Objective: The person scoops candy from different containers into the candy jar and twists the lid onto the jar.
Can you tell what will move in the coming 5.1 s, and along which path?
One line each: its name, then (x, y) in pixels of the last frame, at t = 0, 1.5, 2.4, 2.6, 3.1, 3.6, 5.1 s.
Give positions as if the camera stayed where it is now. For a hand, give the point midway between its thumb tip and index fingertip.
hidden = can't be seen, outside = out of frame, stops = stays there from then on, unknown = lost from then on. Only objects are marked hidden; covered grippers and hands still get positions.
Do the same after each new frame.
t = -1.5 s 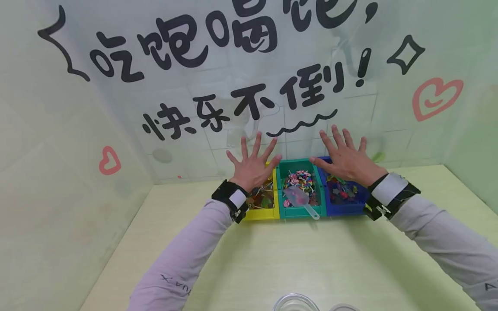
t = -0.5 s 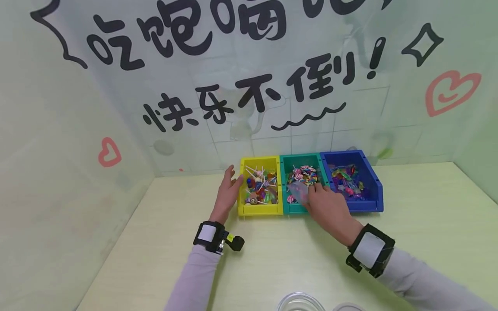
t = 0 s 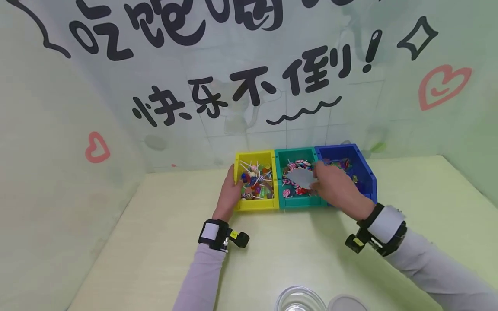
translucent plastic scoop: (301, 178) (338, 177) (333, 168) (334, 169) (337, 163) (349, 161) (337, 175)
right hand: (307, 181) (338, 187) (331, 180) (333, 179) (337, 176) (351, 177) (330, 182)

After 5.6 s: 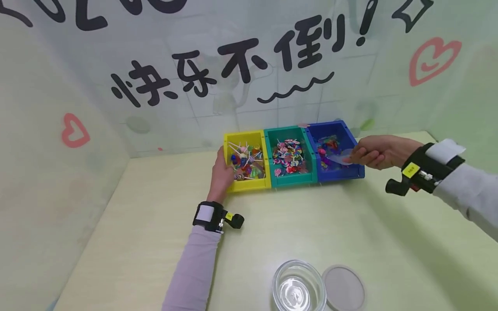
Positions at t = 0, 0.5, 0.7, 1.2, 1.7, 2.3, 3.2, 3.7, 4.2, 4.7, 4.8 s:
translucent plastic scoop: (339, 157) (323, 149) (325, 150) (324, 149) (333, 145) (344, 147) (354, 178) (346, 229) (347, 256) (348, 286) (347, 287)
left hand: (227, 156) (226, 156) (227, 156) (227, 158) (227, 158) (215, 147) (248, 195) (278, 248) (293, 272) (293, 276) (293, 276)
right hand: (339, 156) (321, 159) (321, 160) (320, 158) (331, 161) (345, 169) (378, 207) (386, 250) unknown

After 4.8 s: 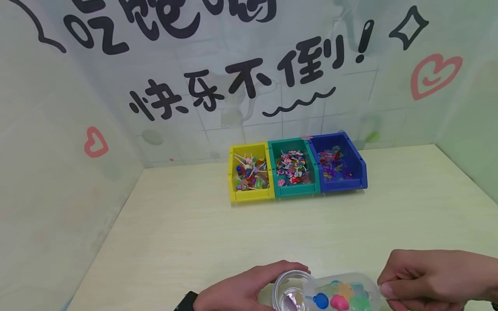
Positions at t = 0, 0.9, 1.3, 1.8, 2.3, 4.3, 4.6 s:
translucent plastic scoop: (345, 295) (327, 293) (328, 286) (321, 199) (310, 177) (286, 166) (284, 168)
left hand: (293, 282) (292, 282) (290, 280) (243, 187) (229, 158) (230, 165) (230, 166)
right hand: (390, 295) (357, 298) (358, 290) (342, 208) (316, 178) (282, 168) (278, 173)

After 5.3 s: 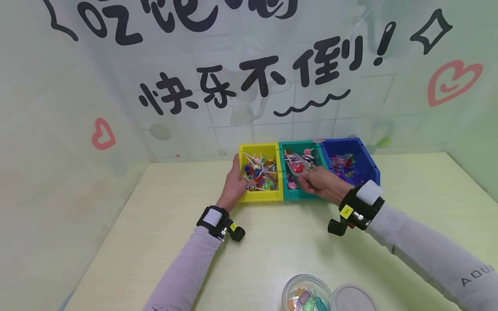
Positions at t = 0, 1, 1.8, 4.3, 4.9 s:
translucent plastic scoop: (297, 165) (317, 165) (340, 186) (340, 300) (344, 283)
left hand: (237, 166) (237, 165) (240, 182) (306, 292) (284, 242)
right hand: (296, 176) (319, 183) (352, 209) outside (371, 283)

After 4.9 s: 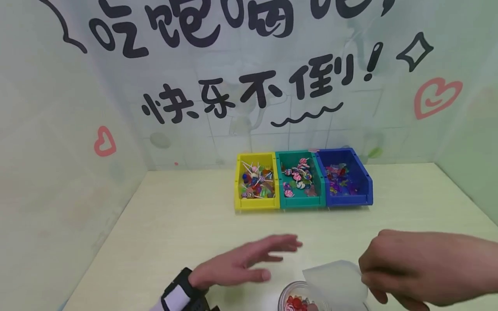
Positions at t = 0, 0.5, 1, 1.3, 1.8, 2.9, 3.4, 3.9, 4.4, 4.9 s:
translucent plastic scoop: (337, 282) (280, 193) (261, 189) (253, 189) (254, 189) (253, 174) (254, 175) (260, 177) (273, 176) (298, 182)
left hand: (281, 245) (233, 161) (240, 165) (236, 165) (236, 165) (238, 168) (238, 169) (238, 169) (237, 168) (238, 175)
right hand: (362, 282) (287, 195) (264, 186) (257, 187) (258, 179) (247, 186) (253, 187) (264, 193) (279, 194) (309, 203)

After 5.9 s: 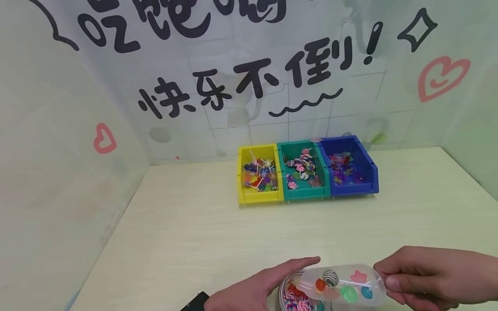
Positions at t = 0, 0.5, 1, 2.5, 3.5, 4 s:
translucent plastic scoop: (346, 285) (346, 292) (337, 294) (310, 166) (307, 178) (307, 178)
left hand: (302, 277) (303, 286) (303, 286) (239, 162) (259, 204) (297, 274)
right hand: (381, 285) (381, 293) (363, 298) (307, 181) (336, 247) (329, 308)

